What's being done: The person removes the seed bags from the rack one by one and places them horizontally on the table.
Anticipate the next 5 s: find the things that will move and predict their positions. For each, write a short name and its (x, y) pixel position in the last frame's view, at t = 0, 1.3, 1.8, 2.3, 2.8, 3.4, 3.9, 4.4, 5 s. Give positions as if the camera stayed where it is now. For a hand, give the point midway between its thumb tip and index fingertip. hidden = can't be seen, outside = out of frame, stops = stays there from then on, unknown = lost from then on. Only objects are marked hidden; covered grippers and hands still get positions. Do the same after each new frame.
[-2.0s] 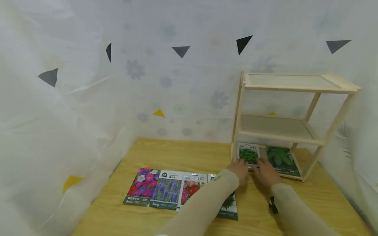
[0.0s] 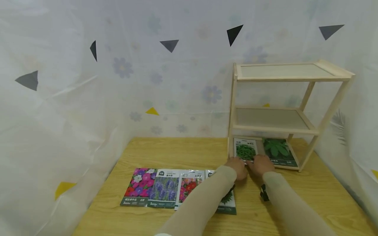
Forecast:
white seed bag with green herb picture: (246, 151) (249, 160) (250, 165) (252, 171) (255, 178) (257, 188) (257, 190) (253, 192) (250, 193)
left hand: (248, 167) (238, 165) (239, 168) (242, 173) (245, 178) (253, 191) (256, 206) (251, 211) (249, 212)
right hand: (252, 161) (260, 164) (265, 167) (267, 173) (268, 176) (270, 183) (268, 188) (262, 190) (260, 191)

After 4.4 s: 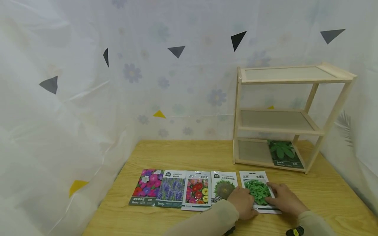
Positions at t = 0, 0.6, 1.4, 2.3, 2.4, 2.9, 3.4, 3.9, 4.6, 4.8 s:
left hand: (257, 211) (255, 212) (253, 215) (255, 209) (257, 207) (263, 195) (279, 182) (279, 176) (276, 175) (276, 175)
right hand: (267, 191) (265, 192) (265, 193) (265, 191) (266, 190) (277, 176) (285, 165) (286, 164) (289, 164) (290, 166)

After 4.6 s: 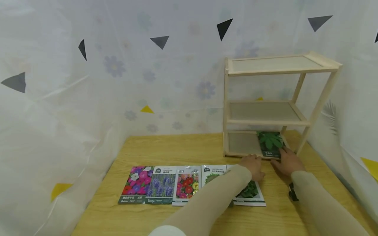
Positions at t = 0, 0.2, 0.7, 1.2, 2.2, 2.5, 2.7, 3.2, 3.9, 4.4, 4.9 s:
dark green seed bag with large leaf picture: (272, 144) (272, 144) (270, 145) (264, 148) (262, 152) (261, 155) (261, 156) (264, 162) (270, 169) (273, 174) (274, 181)
left hand: (265, 166) (264, 166) (265, 163) (262, 157) (255, 158) (254, 159) (253, 161) (255, 165) (261, 175) (268, 179) (272, 190)
right hand: (278, 155) (279, 157) (277, 157) (276, 159) (284, 158) (278, 155) (277, 156) (278, 163) (278, 165) (279, 170) (280, 177)

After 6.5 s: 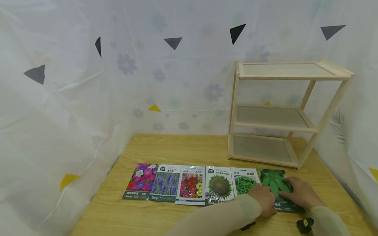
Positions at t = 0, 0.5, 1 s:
left hand: (274, 213) (277, 207) (280, 205)

